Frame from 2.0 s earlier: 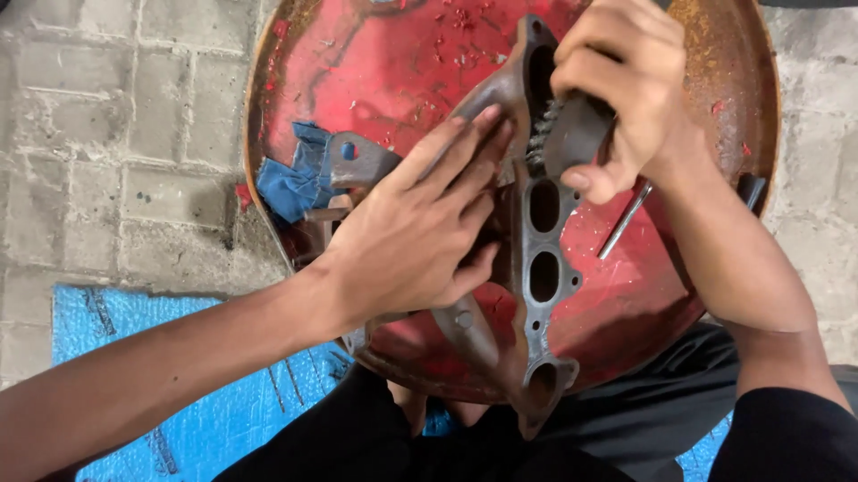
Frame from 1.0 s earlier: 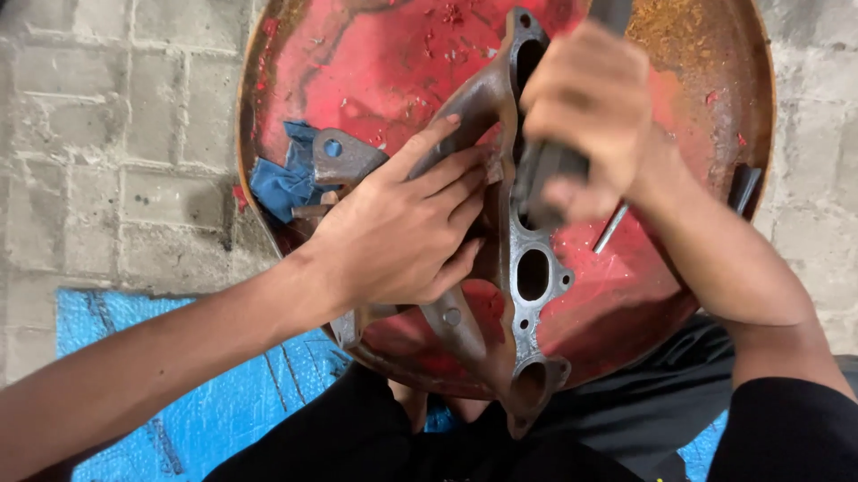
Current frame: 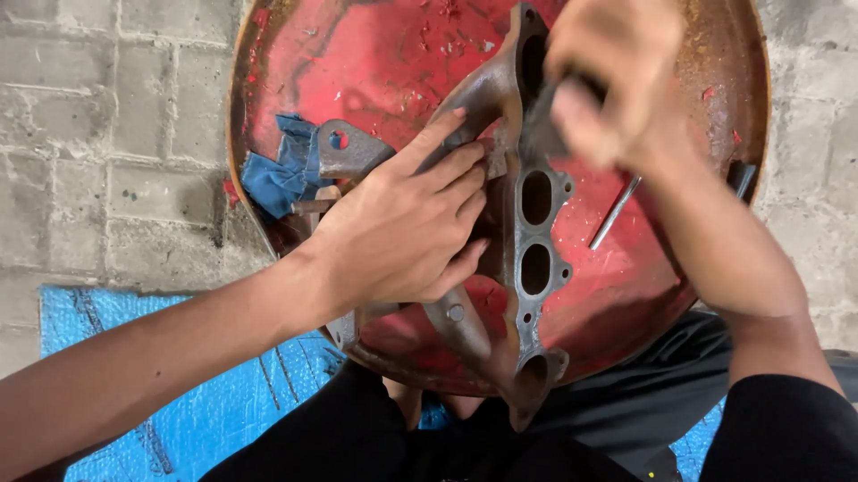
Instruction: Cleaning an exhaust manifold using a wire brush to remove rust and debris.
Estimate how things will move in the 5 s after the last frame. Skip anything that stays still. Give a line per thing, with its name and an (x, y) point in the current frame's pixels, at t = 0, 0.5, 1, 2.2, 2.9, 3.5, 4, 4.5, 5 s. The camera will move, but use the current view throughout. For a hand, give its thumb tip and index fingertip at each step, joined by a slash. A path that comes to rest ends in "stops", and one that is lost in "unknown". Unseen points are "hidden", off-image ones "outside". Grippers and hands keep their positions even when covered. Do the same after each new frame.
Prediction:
black-handled wire brush: (566, 91) (565, 143) (596, 63) (597, 75) (594, 65) (573, 101) (579, 90) (569, 124) (569, 142)
right hand: (567, 94)/(568, 91) (546, 149)/(556, 111) (580, 66)/(590, 60) (577, 81)/(586, 64) (576, 80)/(582, 63) (564, 127)/(563, 94) (565, 117)/(564, 91) (555, 154)/(543, 111) (556, 171)/(541, 120)

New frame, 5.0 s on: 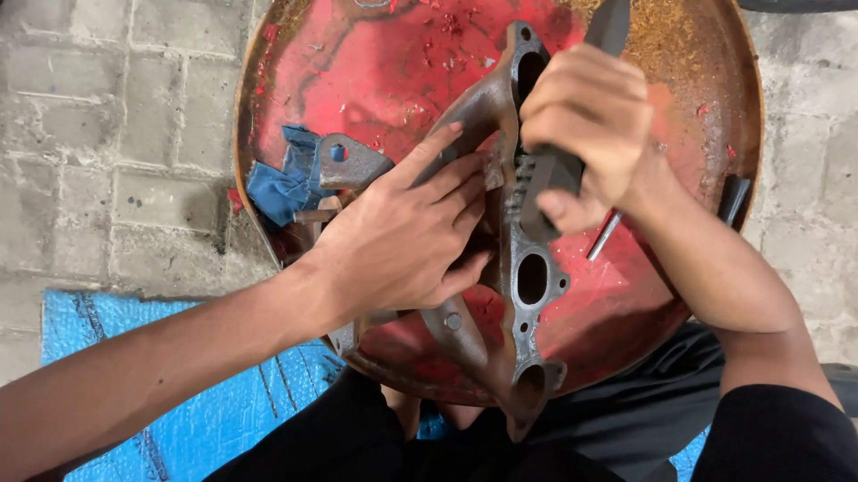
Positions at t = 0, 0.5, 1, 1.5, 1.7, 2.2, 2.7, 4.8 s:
black-handled wire brush: (560, 161) (567, 102) (568, 104) (570, 104) (567, 105) (586, 74) (592, 69) hidden
rusty exhaust manifold: (491, 233) (492, 232) (495, 231) (459, 224) (459, 224) (459, 224) (467, 253) (455, 259)
left hand: (497, 261)/(477, 189) (499, 261)/(472, 188) (494, 249)/(482, 200) (598, 393)/(677, 436) (572, 420)/(587, 448) (520, 365)/(546, 344) (492, 178)/(533, 120) (593, 263)/(597, 249)
right hand: (547, 188)/(534, 139) (564, 130)/(550, 100) (540, 111)/(554, 100) (566, 121)/(551, 99) (567, 124)/(550, 93) (586, 76)/(575, 62) (594, 67)/(589, 63) unknown

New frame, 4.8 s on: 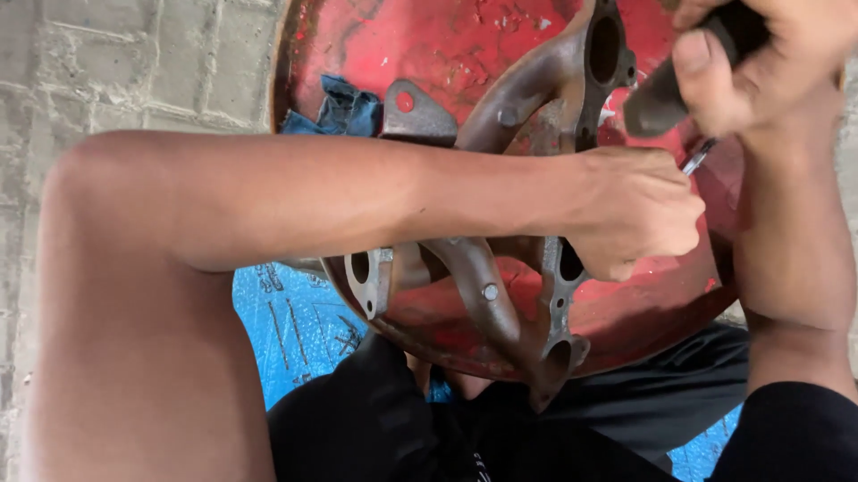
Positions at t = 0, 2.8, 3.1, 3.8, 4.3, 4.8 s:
rusty exhaust manifold: (491, 246) (491, 246) (512, 207) (515, 200) (511, 203) (509, 206)
left hand: (636, 250)/(643, 236) (536, 185)/(514, 74) (501, 179)/(514, 45) (515, 160)/(517, 44) (503, 161)/(509, 43) (505, 169)/(522, 49)

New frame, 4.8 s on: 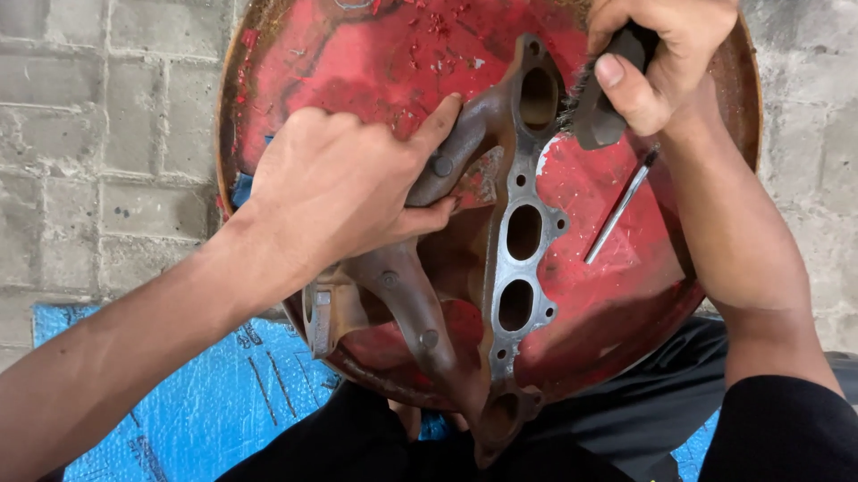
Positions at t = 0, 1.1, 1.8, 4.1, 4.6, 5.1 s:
black-handled wire brush: (619, 62) (612, 87) (611, 89) hidden (580, 78) (598, 71)
right hand: (604, 48)/(595, 54) (583, 87)/(585, 81) (589, 93)/(586, 86) unknown

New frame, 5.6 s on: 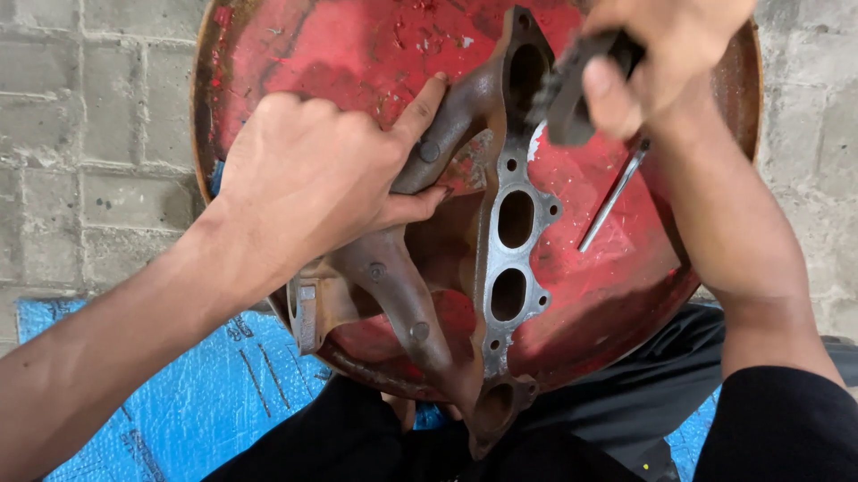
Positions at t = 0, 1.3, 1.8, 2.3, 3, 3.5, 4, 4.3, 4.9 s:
black-handled wire brush: (595, 59) (591, 78) (594, 78) (598, 59) (592, 71) (595, 74) (574, 109) (576, 94) (586, 77)
right hand: (596, 70)/(588, 37) (585, 79)/(576, 56) (583, 75)/(577, 55) (589, 54)/(582, 40) (582, 82)/(575, 56) (584, 79)/(579, 63) (561, 112)/(558, 89) (559, 94)/(557, 84) (568, 78)/(566, 68)

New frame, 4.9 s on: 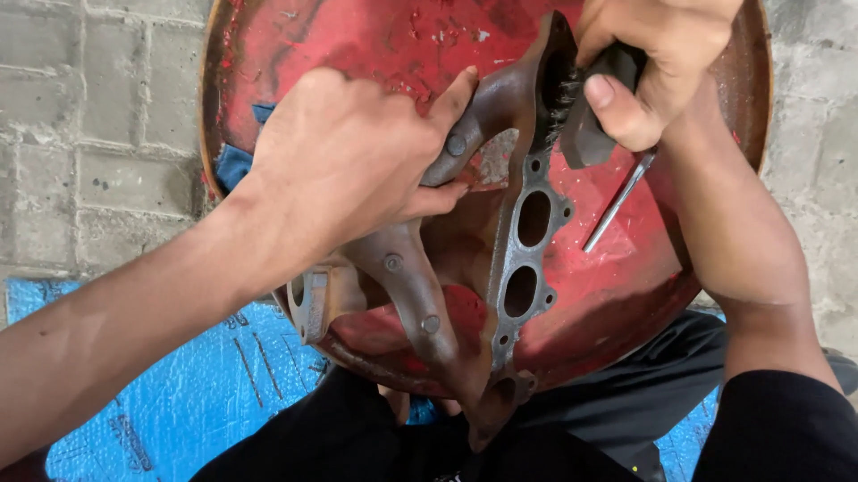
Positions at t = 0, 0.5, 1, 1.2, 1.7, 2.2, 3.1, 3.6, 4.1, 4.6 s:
black-handled wire brush: (609, 75) (595, 101) (605, 104) (626, 60) (606, 110) (634, 49) (633, 46) (622, 70) (634, 32) (616, 62)
left hand: (458, 199)/(464, 73) (461, 199)/(472, 75) (461, 202)/(493, 86) (458, 203)/(493, 85) (468, 196)/(493, 86) (463, 195)/(488, 85) stops
right hand: (592, 74)/(587, 65) (590, 114)/(575, 82) (598, 116)/(585, 79) (620, 59)/(610, 42) (595, 122)/(592, 80) (634, 45)/(621, 30) (639, 46)/(619, 29) (614, 78)/(608, 47) (628, 34)/(615, 18) (622, 50)/(603, 34)

